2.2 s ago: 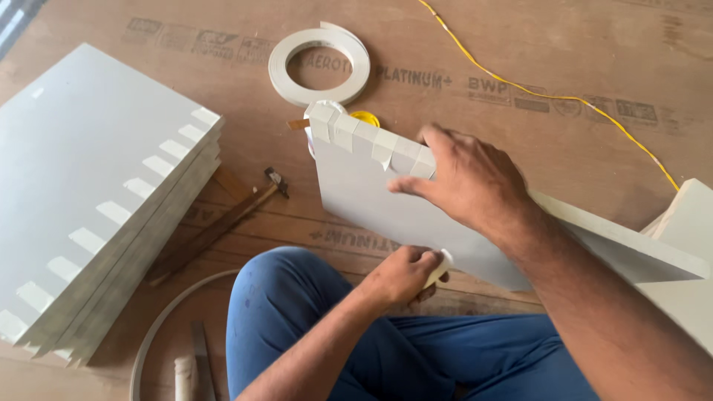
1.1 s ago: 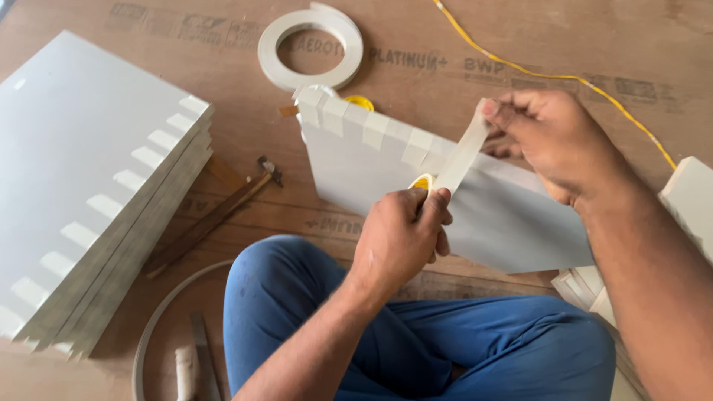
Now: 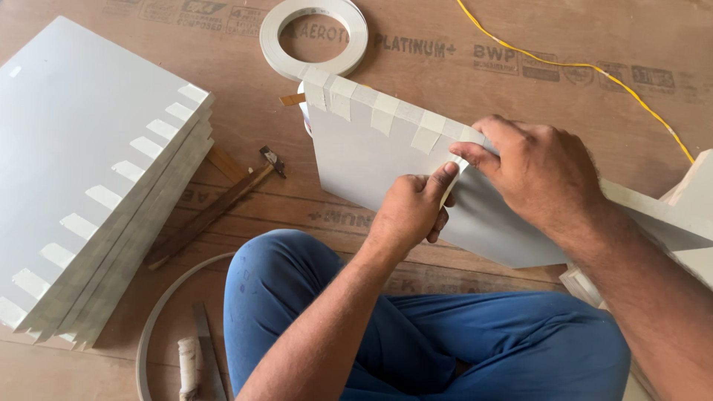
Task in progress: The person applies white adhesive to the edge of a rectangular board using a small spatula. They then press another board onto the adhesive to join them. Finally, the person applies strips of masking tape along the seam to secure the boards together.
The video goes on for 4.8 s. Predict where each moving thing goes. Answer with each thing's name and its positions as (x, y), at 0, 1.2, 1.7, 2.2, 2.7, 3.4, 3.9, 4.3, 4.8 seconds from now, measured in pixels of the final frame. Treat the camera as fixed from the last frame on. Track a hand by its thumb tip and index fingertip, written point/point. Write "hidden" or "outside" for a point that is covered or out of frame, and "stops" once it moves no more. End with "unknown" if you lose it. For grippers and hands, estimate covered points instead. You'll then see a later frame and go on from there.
white laminated board with taped edge: (457, 184) (436, 170) (440, 178) (437, 189) (440, 180) (433, 183) (427, 167) (431, 172) (441, 178)
masking tape roll with yellow core: (450, 186) (428, 218) (443, 200) (444, 212) (443, 203) (404, 260) (408, 262) (405, 260) (496, 243)
left hand: (454, 164)/(449, 209) (445, 253)/(448, 242) (456, 199)/(459, 232) (453, 188)/(449, 229) (451, 182)/(449, 223) (415, 259)/(411, 267) (428, 268)/(418, 274) (441, 270)/(417, 271) (502, 284)/(496, 282)
right hand: (455, 153)/(484, 143) (470, 201)/(483, 148) (501, 108)/(495, 122) (451, 163)/(444, 174) (456, 170)/(481, 163) (448, 179)/(479, 163) (451, 169)/(482, 159) (488, 182)/(507, 164) (534, 268)/(548, 206)

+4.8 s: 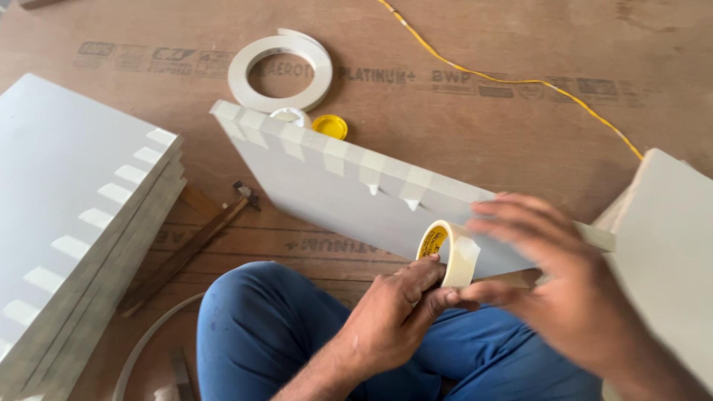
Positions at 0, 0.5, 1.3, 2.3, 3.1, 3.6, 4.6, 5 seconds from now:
white laminated board with taped edge: (384, 200) (384, 200) (384, 200) (377, 193) (378, 189) (364, 187) (372, 193) (372, 193)
masking tape roll with yellow core: (448, 255) (462, 293) (425, 227) (433, 224) (403, 280) (395, 277) (424, 274) (486, 289)
left hand: (456, 294)/(452, 293) (490, 349)/(473, 321) (437, 217)/(446, 244) (428, 210)/(443, 245) (403, 267)/(410, 288) (409, 271)/(403, 290) (443, 303)/(440, 289) (498, 326)/(484, 320)
right hand: (478, 277)/(485, 217) (502, 257)/(483, 241) (446, 162)/(450, 167) (429, 203)/(470, 184) (396, 195)/(438, 166) (367, 181)/(404, 150) (501, 247)/(524, 183) (510, 233)/(509, 229)

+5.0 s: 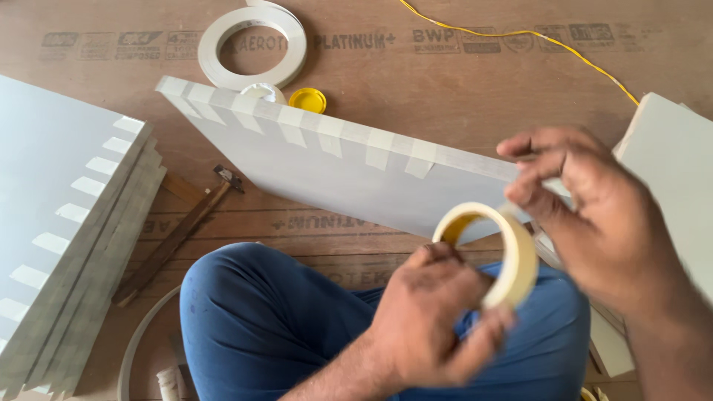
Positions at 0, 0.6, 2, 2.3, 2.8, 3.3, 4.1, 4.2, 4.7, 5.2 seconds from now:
white laminated board with taped edge: (351, 167) (351, 167) (358, 168) (363, 163) (332, 152) (329, 154) (329, 154) (330, 152) (332, 154) (331, 159)
masking tape roll with yellow core: (485, 258) (447, 220) (451, 218) (452, 215) (441, 284) (432, 250) (441, 218) (442, 220) stops
left hand: (497, 296)/(484, 291) (465, 218)/(467, 250) (454, 191)/(462, 228) (448, 196)/(464, 230) (442, 266)/(443, 297) (452, 282)/(456, 264) (454, 212)/(462, 246) (455, 209)/(459, 247) (452, 202)/(454, 243) (441, 201)/(454, 242)
right hand: (507, 197)/(507, 193) (507, 135)/(510, 139) (460, 190)/(488, 166) (459, 192)/(494, 163) (406, 180)/(448, 161) (459, 229)/(468, 153) (470, 138)/(468, 145) (463, 153)/(453, 165) (500, 133)/(462, 161) (444, 200)/(486, 186)

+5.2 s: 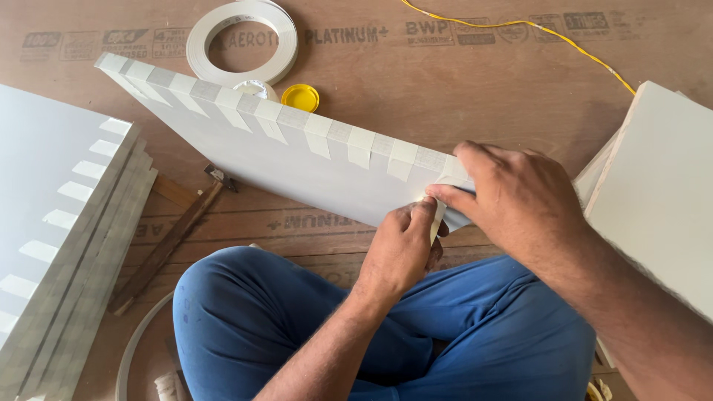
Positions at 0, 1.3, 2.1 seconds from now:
masking tape roll with yellow core: (432, 221) (481, 262) (474, 230)
left hand: (429, 196)/(444, 237) (509, 282)/(508, 305) (485, 210)/(489, 247)
right hand: (432, 195)/(474, 179) (553, 213)/(563, 217) (496, 162)/(485, 163)

